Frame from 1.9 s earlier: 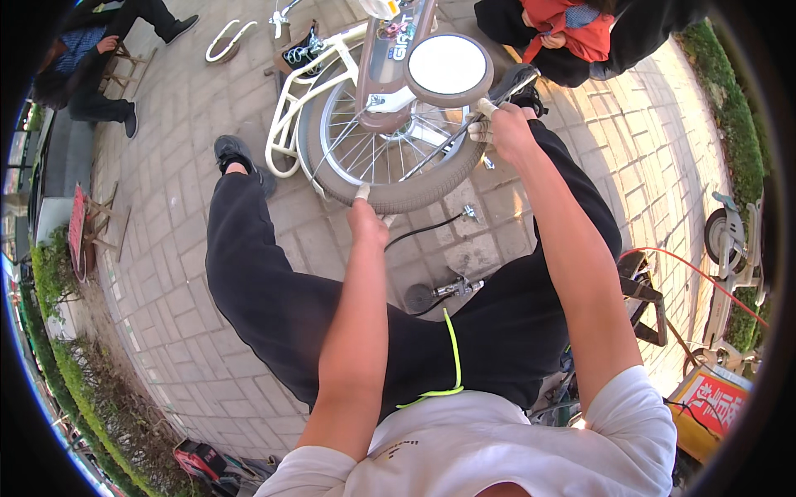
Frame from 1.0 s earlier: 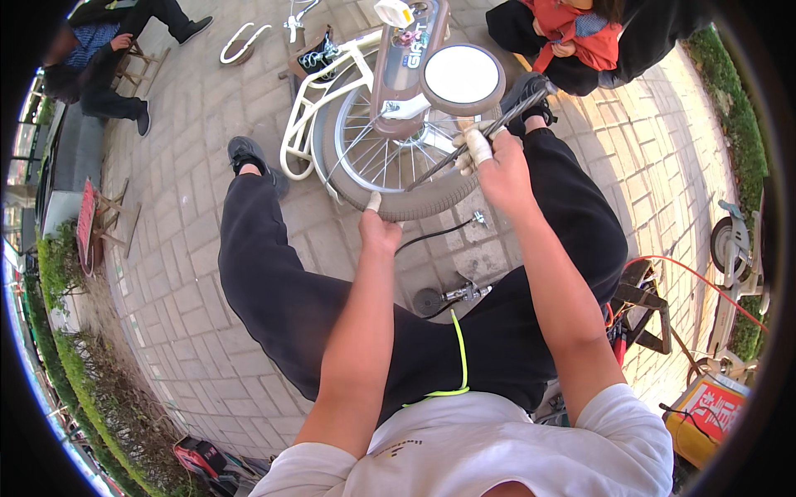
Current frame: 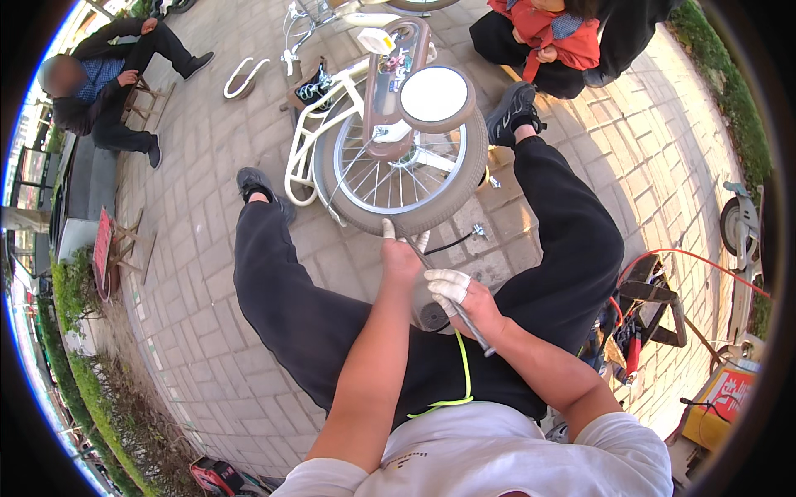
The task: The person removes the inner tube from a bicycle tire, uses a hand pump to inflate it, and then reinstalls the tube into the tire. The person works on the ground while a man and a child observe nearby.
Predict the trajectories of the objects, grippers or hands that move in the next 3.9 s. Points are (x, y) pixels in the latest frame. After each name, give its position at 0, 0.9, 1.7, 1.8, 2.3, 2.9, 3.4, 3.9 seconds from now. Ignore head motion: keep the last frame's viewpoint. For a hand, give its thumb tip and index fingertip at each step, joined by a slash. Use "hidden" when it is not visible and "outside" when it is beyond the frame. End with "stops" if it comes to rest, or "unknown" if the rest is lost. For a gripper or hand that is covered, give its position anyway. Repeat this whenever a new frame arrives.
long metal tire lever: (450, 298) (675, 312) (600, 362) (618, 351) hidden hidden hidden hidden
left hand: (382, 219)/(402, 213) (372, 213)/(383, 207) (355, 194)/(364, 193) (356, 194)/(365, 192) (378, 213)/(393, 214) (414, 214)/(417, 211) (428, 213)/(429, 210) (436, 260)/(434, 251)
right hand: (433, 306)/(429, 292) (661, 312)/(654, 310) (586, 370)/(582, 377) (608, 353)/(606, 360) (563, 243)/(567, 227) (426, 193)/(429, 192) (422, 188)/(425, 186) (501, 224)/(497, 230)

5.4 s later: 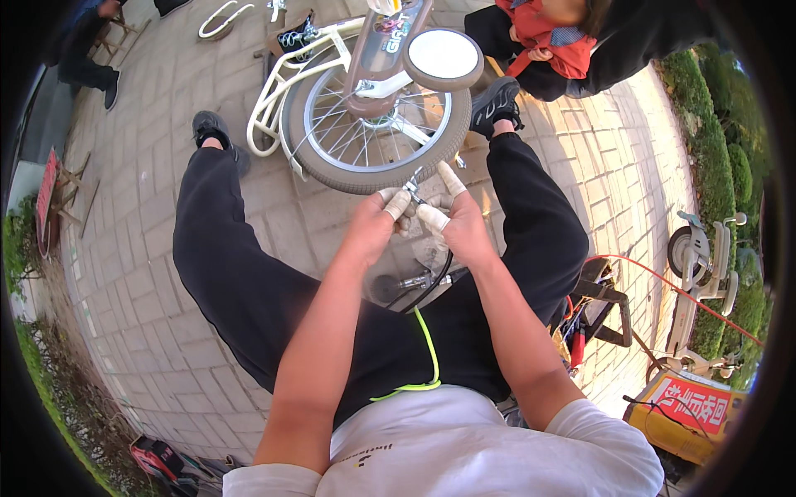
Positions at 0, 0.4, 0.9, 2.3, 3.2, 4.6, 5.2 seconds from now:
tire inflator with round gauge and black hose: (408, 283) (408, 280) (409, 278) (403, 276) (400, 277) (396, 284) (377, 283)
left hand: (406, 195)/(412, 201) (413, 201)/(421, 210) (388, 174)/(394, 177) (378, 180)/(376, 176) (379, 179)/(379, 176) (330, 165)/(337, 168) (316, 161)/(323, 164)
right hand: (423, 210)/(432, 177) (427, 216)/(423, 172) (419, 149)/(421, 135) (396, 154)/(396, 153) (400, 147)/(393, 137) (401, 279)/(402, 276) (401, 289)/(399, 285)

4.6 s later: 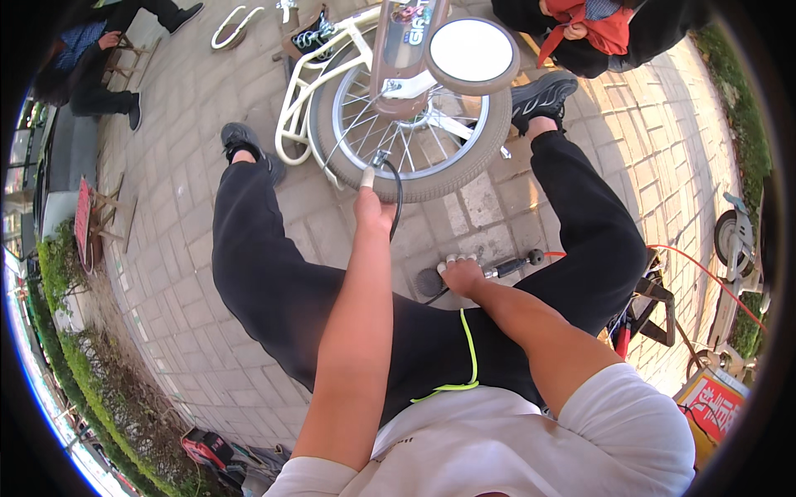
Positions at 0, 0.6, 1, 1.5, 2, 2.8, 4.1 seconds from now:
tire inflator with round gauge and black hose: (444, 278) (429, 281) (432, 264) (428, 272) (427, 267) stops

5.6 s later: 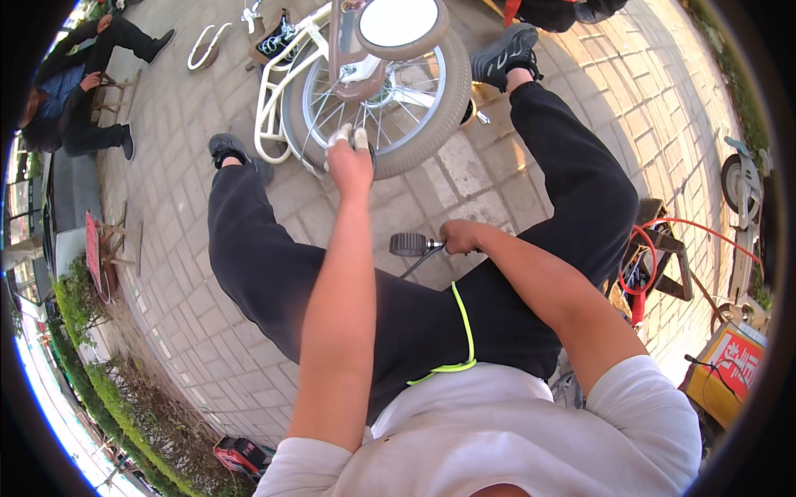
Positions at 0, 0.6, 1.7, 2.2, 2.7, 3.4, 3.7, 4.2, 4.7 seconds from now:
tire inflator with round gauge and black hose: (423, 245) (425, 222) (424, 221) (423, 222) (424, 233) (424, 236) (423, 239) (430, 248) (433, 251)
left hand: (360, 133)/(345, 128) (371, 125)/(352, 123) (372, 124)/(353, 124) (375, 124)/(362, 126) (372, 126)/(359, 130) (360, 131)/(354, 132) (367, 127)/(361, 132) (366, 120)/(357, 128) (352, 107)/(348, 111)
right hand: (451, 246)/(452, 243) (433, 235)/(450, 241) (434, 233)/(449, 238) (431, 234)/(449, 243) (433, 248)/(451, 249) (433, 252)/(454, 250) (432, 255)/(452, 251) (453, 253)/(455, 247) (458, 259)/(462, 253)

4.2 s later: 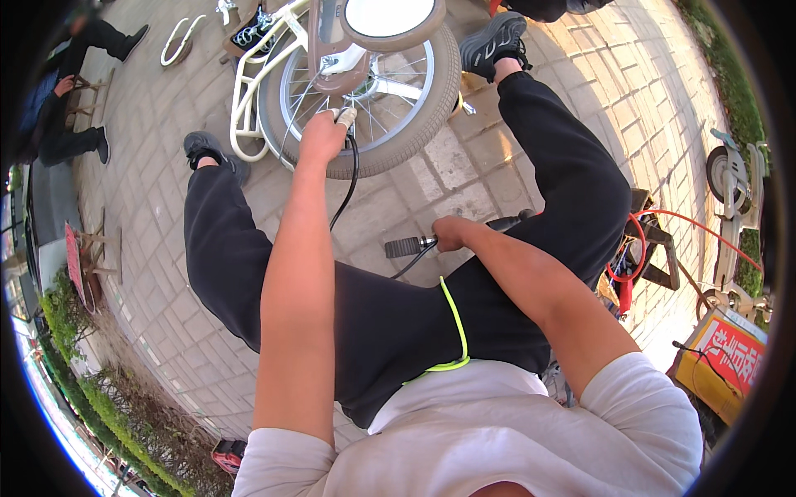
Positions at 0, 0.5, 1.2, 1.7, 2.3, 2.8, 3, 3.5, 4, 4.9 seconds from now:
tire inflator with round gauge and black hose: (415, 245) (420, 249) (387, 229) (373, 247) (385, 216) (654, 271) (663, 325) (652, 331) hidden hidden
red air hose with coupler: (510, 222) (510, 222) (494, 216) (484, 224) (469, 228) stops
left hand: (346, 114)/(336, 122) (332, 102)/(328, 105) (377, 245)/(369, 216) (358, 257)/(362, 239) (363, 242)/(361, 221) (661, 273)/(660, 209) (691, 308)/(682, 269) (631, 307)/(643, 248) (306, 163)/(316, 164) (339, 183)/(324, 176)
right hand: (439, 248)/(441, 241) (444, 254)/(448, 248) (445, 238)/(447, 227) (428, 250)/(433, 234) (407, 257)/(413, 221) (659, 314)/(635, 240) (665, 356)/(650, 296) (653, 338)/(648, 316) (656, 244)/(660, 240) (463, 168)/(463, 163)

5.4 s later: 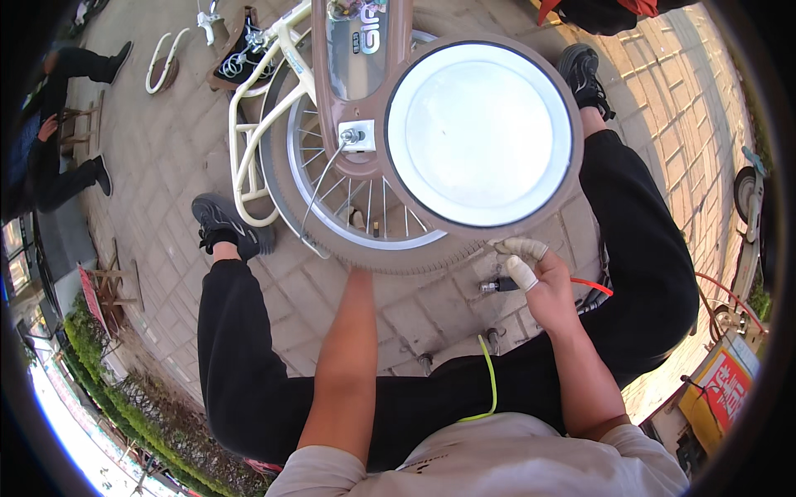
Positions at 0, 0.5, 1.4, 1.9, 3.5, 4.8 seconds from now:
left hand: (372, 227)/(356, 217) (350, 215)/(345, 196) (364, 190)/(361, 182) (363, 190)/(362, 180) (377, 190)/(372, 186) (375, 187)/(374, 184)
right hand: (509, 263)/(507, 246) (493, 288)/(494, 265) (492, 284)/(495, 265) (492, 279)/(497, 263) (499, 281)/(503, 263) (499, 282)/(502, 264)

